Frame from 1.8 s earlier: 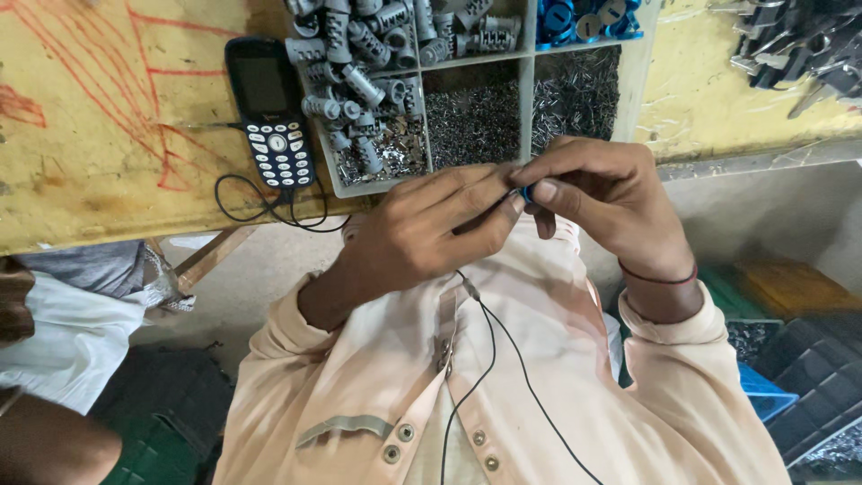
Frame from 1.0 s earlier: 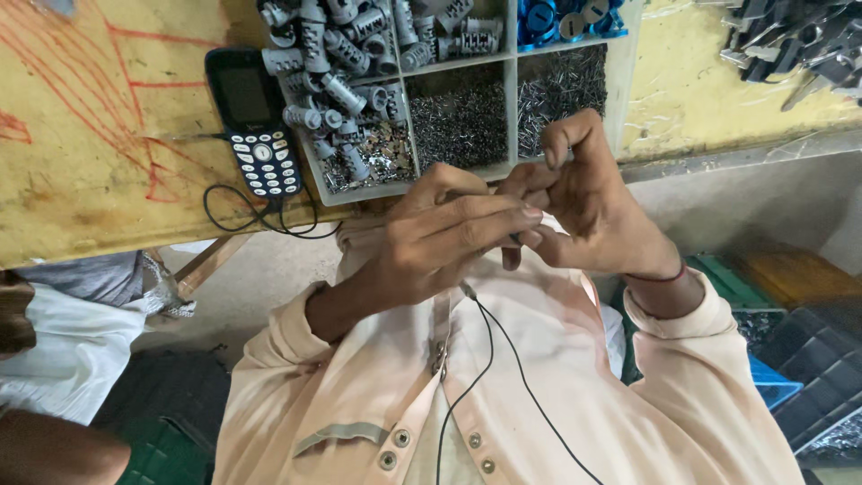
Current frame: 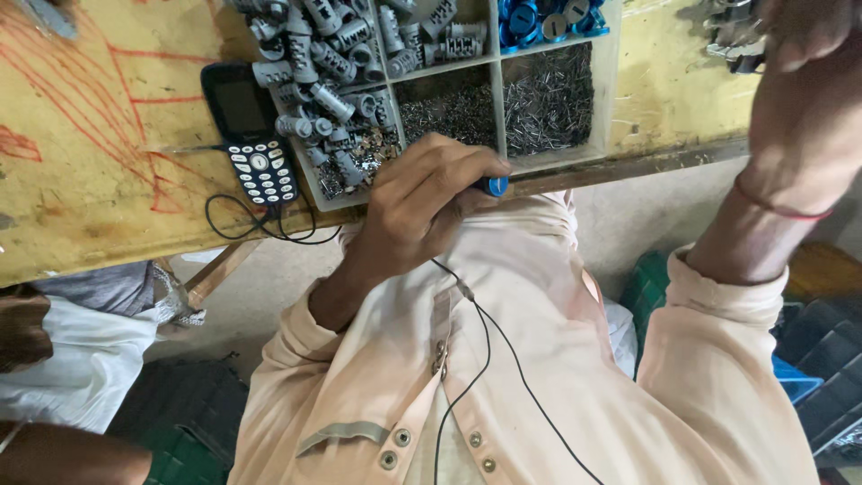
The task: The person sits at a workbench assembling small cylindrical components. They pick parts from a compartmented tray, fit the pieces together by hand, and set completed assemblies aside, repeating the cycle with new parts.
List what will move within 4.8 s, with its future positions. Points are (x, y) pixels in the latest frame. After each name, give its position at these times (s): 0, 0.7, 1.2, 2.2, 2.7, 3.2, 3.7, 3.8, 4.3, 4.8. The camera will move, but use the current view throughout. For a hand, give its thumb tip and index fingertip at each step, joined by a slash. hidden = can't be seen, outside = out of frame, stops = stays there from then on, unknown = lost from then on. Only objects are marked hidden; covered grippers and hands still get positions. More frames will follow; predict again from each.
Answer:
grey lock cylinder with blue cap: (494, 186) (502, 225) (540, 162) outside stops
tiny metal lock piece: hidden hidden hidden hidden (384, 179) (463, 197) hidden hidden hidden (462, 215)
left hand: (492, 190)/(497, 159) (484, 230)/(485, 217) (495, 236)/(489, 210) (383, 179)/(371, 170) (377, 178)/(371, 163) (447, 201)/(449, 186) (456, 224)/(462, 211) (455, 226)/(461, 213) (448, 213)/(444, 202) (452, 220)/(447, 203)
right hand: (761, 49)/(791, 11) (542, 258)/(491, 182) (504, 269)/(493, 169) (459, 150)/(465, 134) (460, 149)/(457, 135) (471, 200)/(469, 192) (470, 221)/(468, 209) (467, 222)/(465, 211) (464, 217)/(483, 160) (474, 222)/(470, 162)

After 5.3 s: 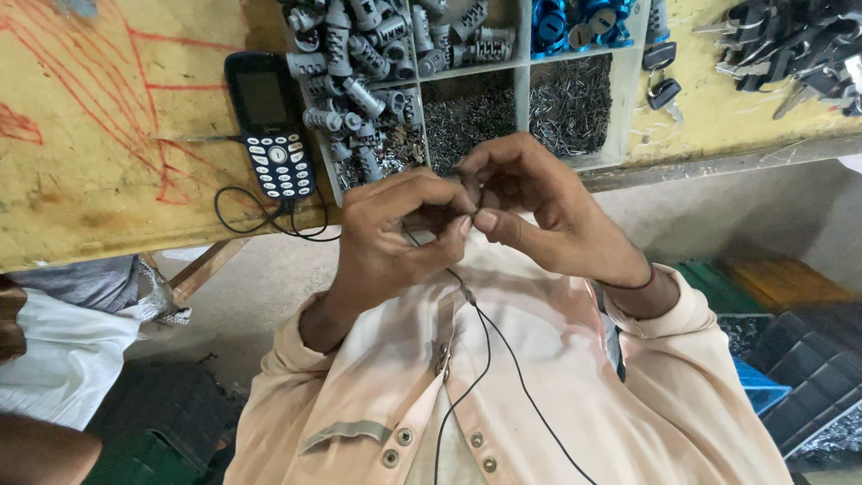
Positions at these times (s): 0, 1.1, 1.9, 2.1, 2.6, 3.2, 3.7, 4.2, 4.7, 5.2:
grey slotted lock cylinder: hidden hidden hidden hidden hidden (510, 102) (492, 199) (488, 195) (478, 184) (475, 192)
tiny metal lock piece: (473, 216) (486, 190) (477, 195) (475, 196) (470, 198) (452, 211) (480, 194) hidden hidden hidden
left hand: (463, 223)/(462, 207) (478, 196)/(484, 179) (481, 227)/(486, 215) (479, 240)/(484, 228) (460, 198)/(464, 197) (449, 208)/(455, 204) (479, 212)/(469, 203) (479, 199)/(470, 191) (463, 190)/(459, 190) (477, 203)/(465, 190)
right hand: (478, 221)/(469, 165) (499, 200)/(508, 187) (506, 221)/(498, 217) (498, 229)/(497, 224) unknown

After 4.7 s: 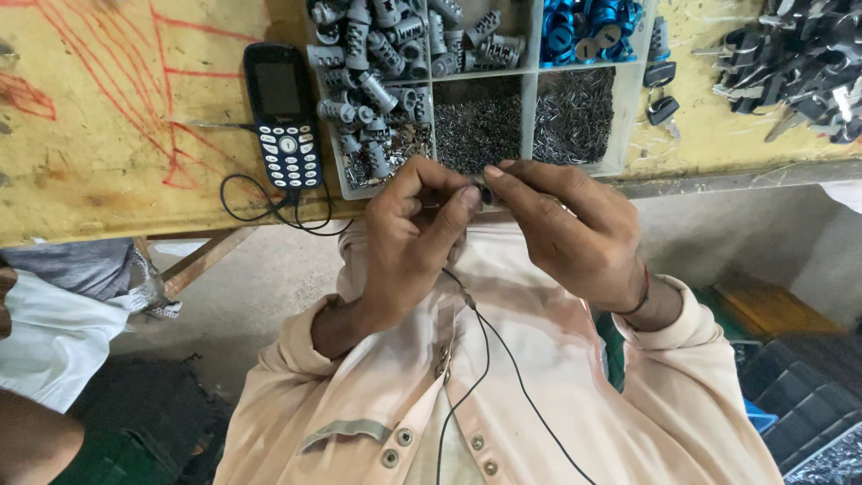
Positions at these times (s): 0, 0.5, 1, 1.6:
left hand: (468, 194)/(463, 195) (480, 208)/(469, 195) (489, 197)/(485, 175) (494, 198)/(489, 181)
right hand: (519, 190)/(498, 174) (517, 205)/(495, 182) (609, 39)/(617, 24) (610, 38)/(629, 9)

